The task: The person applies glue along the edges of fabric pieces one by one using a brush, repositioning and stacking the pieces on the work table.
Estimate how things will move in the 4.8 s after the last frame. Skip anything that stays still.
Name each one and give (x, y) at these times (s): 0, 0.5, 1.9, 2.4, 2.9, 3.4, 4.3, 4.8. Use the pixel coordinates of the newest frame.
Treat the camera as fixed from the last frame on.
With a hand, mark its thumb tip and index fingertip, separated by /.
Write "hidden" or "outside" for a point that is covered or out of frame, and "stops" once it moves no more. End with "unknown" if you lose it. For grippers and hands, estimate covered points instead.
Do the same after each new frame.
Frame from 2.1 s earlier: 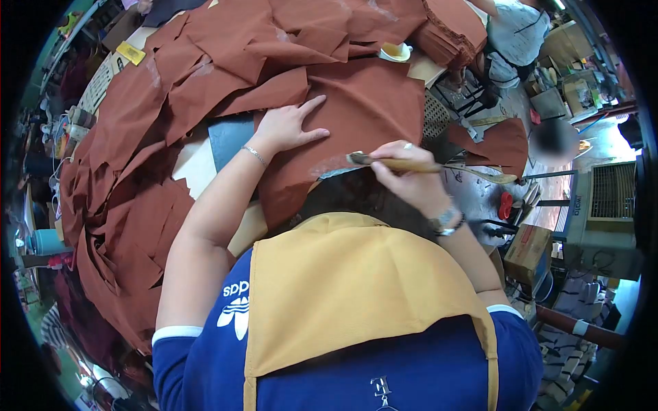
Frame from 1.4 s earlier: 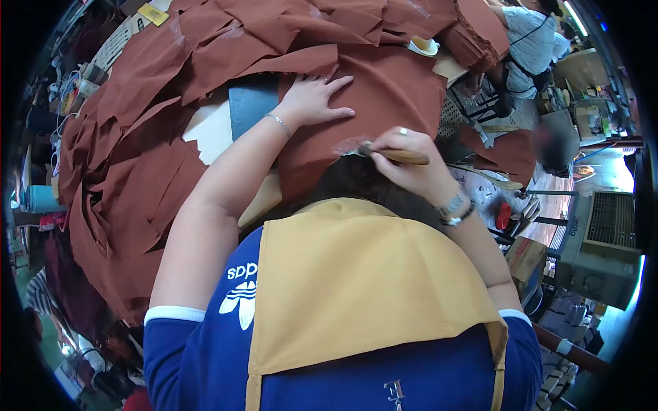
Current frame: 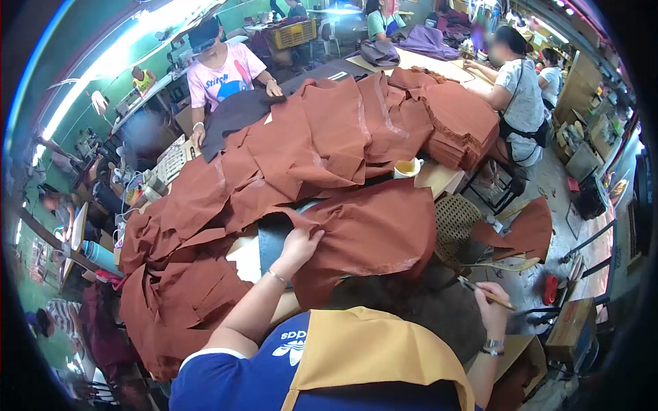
wooden-handled glue brush: (485, 293) (514, 302) (447, 224) (431, 229) (455, 238) (472, 248) (372, 250) (407, 233)
rust-brown fabric piece: (362, 231) (402, 177) (333, 122) stops
rust-brown fabric piece: hidden hidden (144, 314) (137, 317) (167, 242) (266, 260) (321, 270) (320, 260)
left hand: (323, 230)/(316, 227) (361, 70)/(370, 81) (183, 267)/(175, 261) (144, 288)/(132, 287) (200, 221)/(202, 228) (259, 237)/(239, 230) (349, 291)/(350, 278) (202, 263)/(198, 248)
right hand: (479, 291)/(480, 287) (506, 300)/(506, 297) (435, 226)/(433, 221) (422, 232)/(420, 227) (445, 239)/(444, 232) (458, 248)/(459, 241) (377, 260)/(373, 255) (394, 258)/(397, 243)

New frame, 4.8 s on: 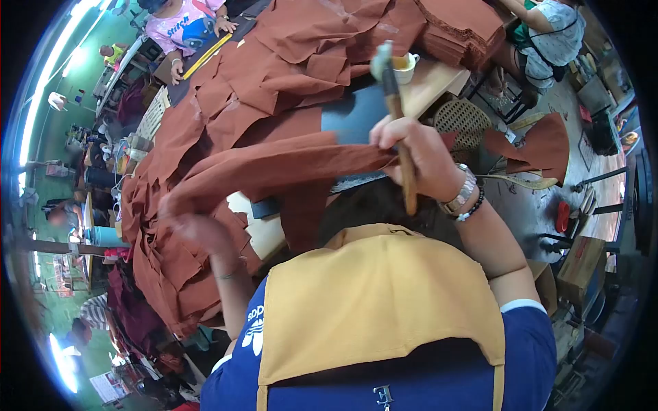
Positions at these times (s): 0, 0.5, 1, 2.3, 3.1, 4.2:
wooden-handled glue brush: (397, 128) (443, 111) (438, 55) (487, 140) (447, 168) (446, 170)
rust-brown fabric piece: (288, 175) (276, 129) (338, 153) (340, 157) (340, 157) (356, 152)
left hand: (174, 207)/(169, 193) (184, 89)/(167, 97) (328, 179)/(303, 146) (342, 169)/(324, 131) (341, 174)/(323, 133) (366, 139)/(368, 100)
right hand: (384, 162)/(384, 141) (420, 134)/(429, 122) (430, 61)/(430, 54) (486, 141)/(483, 133) (440, 171)/(443, 167) (436, 172)/(438, 168)

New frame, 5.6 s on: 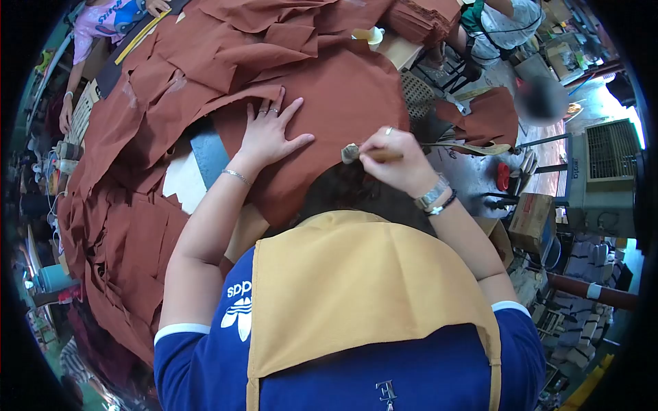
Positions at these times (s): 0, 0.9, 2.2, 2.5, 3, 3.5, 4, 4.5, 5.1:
wooden-handled glue brush: (372, 154) (368, 156) (349, 164) (340, 167) (510, 154) (505, 169) (468, 127) (429, 94) (440, 90)
rust-brown fabric piece: (324, 123) (317, 122) (319, 122) (319, 122) (374, 47) outside (241, 20) stops
rust-brown fabric piece: hidden hidden hidden hidden hidden hidden (111, 308) (115, 336) (87, 195)
left hand: (310, 139)/(298, 99) (314, 132)/(305, 93) (296, 122)/(262, 92) (282, 113)/(247, 100) outside outside (281, 117)/(279, 104) (92, 281)/(85, 287) (141, 150)/(140, 147)
right hand: (373, 156)/(374, 150) (356, 161)/(357, 155) (346, 171)/(345, 166) (341, 174)/(340, 170) (507, 153)/(507, 147) (503, 167)/(503, 162) (468, 125)/(464, 120) (426, 93)/(421, 86) (438, 90)/(434, 84)

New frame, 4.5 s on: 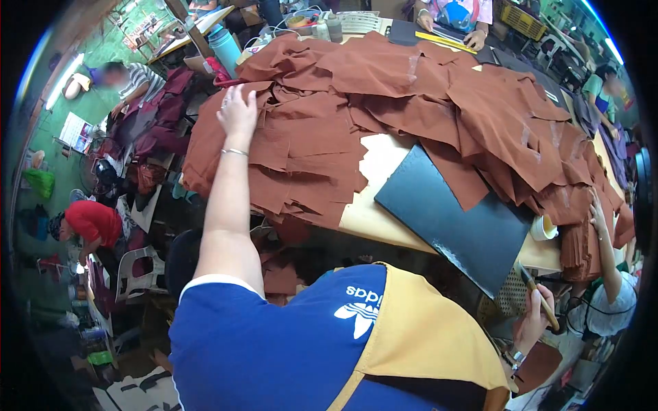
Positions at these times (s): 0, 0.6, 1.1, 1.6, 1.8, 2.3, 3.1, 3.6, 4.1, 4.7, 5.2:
wooden-handled glue brush: (537, 296) (543, 300) (538, 344) (528, 320) (542, 268) (504, 242) (568, 252) (564, 237) (549, 325) (510, 322) (505, 297)
rust-brown fabric piece: (221, 128) (419, 102) (503, 205) (510, 217) (517, 236) (362, 165) (443, 219) (463, 234) stops
left hand: (257, 94)/(246, 87) (433, 124)/(433, 122) (497, 202)/(498, 187) (500, 177)/(503, 165) (469, 206)/(480, 198) (196, 75)/(190, 69) unknown
right hand: (536, 293)/(538, 288) (543, 299)/(544, 294) (542, 339)/(542, 330) (515, 307)/(529, 310) (513, 264)/(538, 265) (475, 248)/(502, 240) (563, 252)/(565, 248) (559, 240)/(562, 236) (548, 325)/(547, 321) (506, 316)/(509, 315) (504, 299)/(507, 299)

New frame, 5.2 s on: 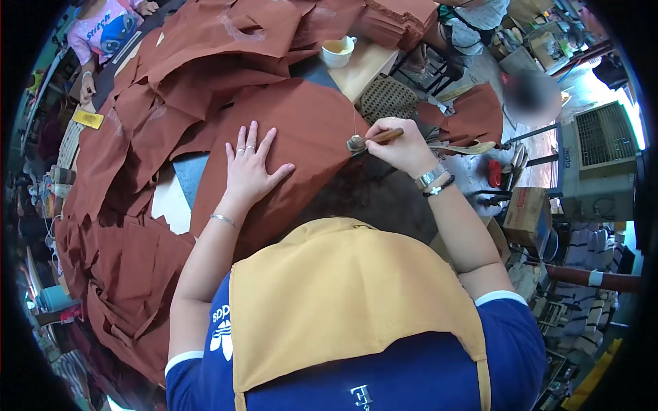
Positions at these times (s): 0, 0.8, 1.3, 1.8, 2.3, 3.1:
wooden-handled glue brush: (375, 139) (405, 146) (374, 149) (365, 158) (383, 158) (328, 170)
rust-brown fabric piece: (278, 154) (300, 149) (299, 137) (296, 136) (295, 135) (289, 135)
left hand: (290, 168)/(271, 130) (304, 135)/(303, 97) (312, 119)/(314, 84) (282, 160)/(263, 120) (282, 153)/(266, 113) (283, 151)/(266, 112)
right hand: (376, 142)/(379, 137) (394, 149)/(396, 145) (371, 155)/(373, 148) (366, 159)/(369, 153) (371, 162)/(374, 157) (325, 176)/(327, 170)

